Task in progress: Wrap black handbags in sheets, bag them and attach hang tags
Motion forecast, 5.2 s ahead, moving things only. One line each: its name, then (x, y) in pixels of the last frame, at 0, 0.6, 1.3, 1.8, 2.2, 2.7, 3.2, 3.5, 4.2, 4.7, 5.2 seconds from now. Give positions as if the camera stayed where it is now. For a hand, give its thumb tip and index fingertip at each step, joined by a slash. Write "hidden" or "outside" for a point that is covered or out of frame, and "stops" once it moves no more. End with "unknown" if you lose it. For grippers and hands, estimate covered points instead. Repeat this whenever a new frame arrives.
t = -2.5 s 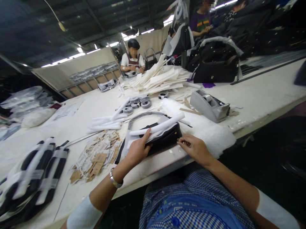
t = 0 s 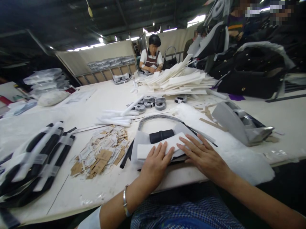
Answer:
black handbag with thin white sheet: (161, 144) (162, 142) (162, 142) (160, 139) (160, 137) (161, 141) (156, 148) stops
white foam pad: (161, 148) (163, 147) (161, 145) (154, 141) (150, 138) (160, 144) (155, 153) stops
white foam pad: hidden hidden hidden (178, 145) (175, 138) hidden hidden hidden hidden hidden hidden
translucent wrapping band: hidden hidden hidden hidden hidden hidden (167, 123) (166, 127) (182, 134) (187, 161) (187, 174)
left hand: (166, 159)/(173, 149) (168, 159)/(178, 148) (166, 157)/(176, 147) (157, 154)/(168, 140) (154, 150)/(162, 133) (167, 153)/(174, 144) (164, 163)/(170, 154) (165, 162)/(170, 154) (165, 162)/(169, 152) (164, 165)/(175, 152) (174, 166)/(179, 154)
right hand: (189, 157)/(178, 150) (197, 163)/(188, 158) (189, 167)/(191, 165) (192, 160)/(188, 159) (186, 164)/(182, 152) (186, 161)/(181, 159) (159, 125)/(162, 123) (159, 125)/(161, 125) (177, 142)/(171, 140) (188, 161)/(174, 155) (191, 162)/(179, 159)

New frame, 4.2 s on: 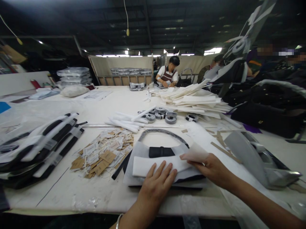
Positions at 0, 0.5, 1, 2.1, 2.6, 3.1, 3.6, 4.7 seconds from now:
translucent wrapping band: (194, 155) (195, 187) (195, 203) (189, 182) (189, 181) (194, 182) (194, 178) (205, 228)
left hand: (170, 181)/(176, 171) (169, 184)/(184, 172) (180, 189)/(188, 176) (184, 183)/(188, 178) (192, 189)/(188, 179) (187, 186)/(190, 179) (187, 186)/(189, 179) (184, 184)/(190, 179)
right hand: (188, 162)/(181, 158) (196, 187)/(182, 176) (199, 190)/(187, 181) (193, 185)/(191, 182) (194, 184)/(191, 183) (195, 179)/(190, 175) (174, 155)/(174, 154) outside

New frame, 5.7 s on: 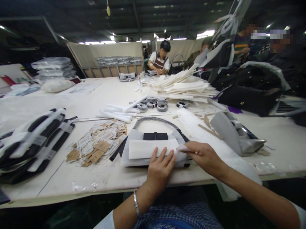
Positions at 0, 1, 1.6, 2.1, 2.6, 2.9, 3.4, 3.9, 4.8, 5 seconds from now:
translucent wrapping band: (182, 153) (178, 148) (181, 149) (181, 147) (183, 147) (183, 147) (182, 146) (182, 147) (179, 152) (179, 153)
piece of clear tape: hidden hidden hidden hidden hidden (267, 133) (262, 157) (255, 161) (175, 150) (175, 151)
left hand: (174, 163)/(177, 158) (172, 160)/(175, 157) (171, 162)/(178, 151) (172, 162)/(179, 153) (172, 163)/(180, 153) (172, 163)/(180, 153) (171, 163)/(179, 153) (172, 163)/(180, 153) (173, 164)/(178, 154) (172, 164)/(177, 154)
right hand: (185, 150)/(179, 153) (175, 146)/(171, 138) (174, 143)/(171, 135) (249, 126)/(249, 129) unknown

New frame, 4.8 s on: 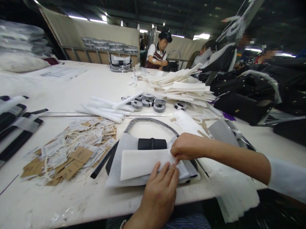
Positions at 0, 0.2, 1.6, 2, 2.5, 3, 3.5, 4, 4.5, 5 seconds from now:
black handbag with thin white sheet: (152, 158) (153, 158) (153, 157) (153, 157) (154, 158) (154, 158) (154, 161) (153, 160) (158, 159) (162, 159)
white foam pad: (150, 163) (150, 164) (152, 163) (151, 163) (151, 162) (152, 162) (153, 162) (153, 160) (158, 158) (161, 159)
translucent wrapping band: (182, 167) (181, 168) (177, 162) (178, 163) (177, 162) (178, 163) (180, 170) (178, 167) (186, 164) (190, 166)
left hand: (175, 184)/(180, 170) (174, 183)/(180, 171) (178, 192)/(183, 175) (178, 191)/(183, 175) (171, 190)/(182, 173) (171, 194)/(185, 176) (136, 182)/(146, 167) (126, 183)/(146, 169) (135, 183)/(151, 167) (140, 182)/(155, 170)
right hand: (176, 161)/(178, 158) (175, 161)/(177, 158) (167, 152)/(167, 142) (168, 145)/(161, 134) (169, 154)/(159, 142) (172, 147)/(164, 142) (180, 184)/(171, 173) (172, 216)/(164, 204) (165, 204)/(164, 192) (169, 200)/(168, 204)

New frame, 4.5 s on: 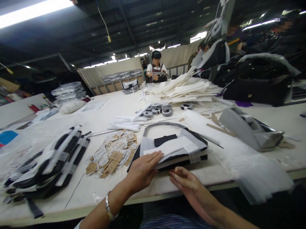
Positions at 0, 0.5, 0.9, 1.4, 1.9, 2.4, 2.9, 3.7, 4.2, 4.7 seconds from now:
black handbag with thin white sheet: (168, 149) (172, 149) (172, 150) (172, 150) (173, 150) (173, 150) (172, 142) (167, 136) (168, 131) (181, 147)
white foam pad: (169, 148) (171, 149) (172, 152) (172, 151) (174, 150) (174, 150) (168, 141) (163, 132) (167, 126) (180, 149)
white foam pad: (175, 162) (178, 163) (178, 166) (179, 166) (179, 166) (179, 165) (176, 151) (170, 141) (172, 134) hidden
translucent wrapping band: (192, 149) (196, 151) (195, 152) (196, 151) (197, 151) (197, 151) (185, 137) (180, 127) (183, 119) hidden
translucent wrapping band: hidden hidden hidden hidden hidden hidden hidden hidden (196, 195) (173, 157)
left hand: (155, 169)/(164, 154) (158, 168)/(168, 158) (158, 168)/(170, 160) (156, 167)/(170, 159) (155, 167)/(169, 157) (157, 167)/(169, 158) (158, 166)/(159, 150) (154, 156)/(153, 143) (158, 151)/(157, 138) (179, 166)/(185, 158)
right hand: (176, 176)/(176, 171) (181, 175)/(182, 181) (195, 141)/(197, 145) (194, 148)/(198, 146) (198, 144)/(200, 145) (186, 172)/(190, 181) (180, 179)/(182, 180) (192, 160)/(187, 158) (168, 164)/(164, 149) (181, 147)/(177, 148)

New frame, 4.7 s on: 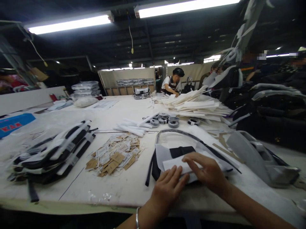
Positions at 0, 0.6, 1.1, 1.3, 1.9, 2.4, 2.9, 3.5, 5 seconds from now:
black handbag with thin white sheet: (185, 162) (178, 164) (188, 160) (188, 161) (187, 163) (187, 162) (181, 166) (185, 161) (188, 163)
translucent wrapping band: (174, 172) (161, 144) (174, 173) (179, 178) (187, 187) (188, 192) (188, 188) (189, 196) (184, 182)
left hand: (181, 182)/(188, 175) (187, 184)/(190, 178) (186, 182)/(189, 177) (186, 184)/(188, 180) (179, 187)/(178, 177) (178, 186)/(181, 175) (178, 187)/(183, 176) (178, 186)/(182, 176) (183, 192)/(182, 174)
right hand: (185, 162)/(181, 162) (158, 137)/(158, 138) (173, 168)/(166, 168) (181, 175)/(169, 175) (186, 181)/(177, 181) (186, 172)/(182, 175) (167, 156)/(166, 159) (204, 197)/(195, 188) (186, 180)/(183, 178)

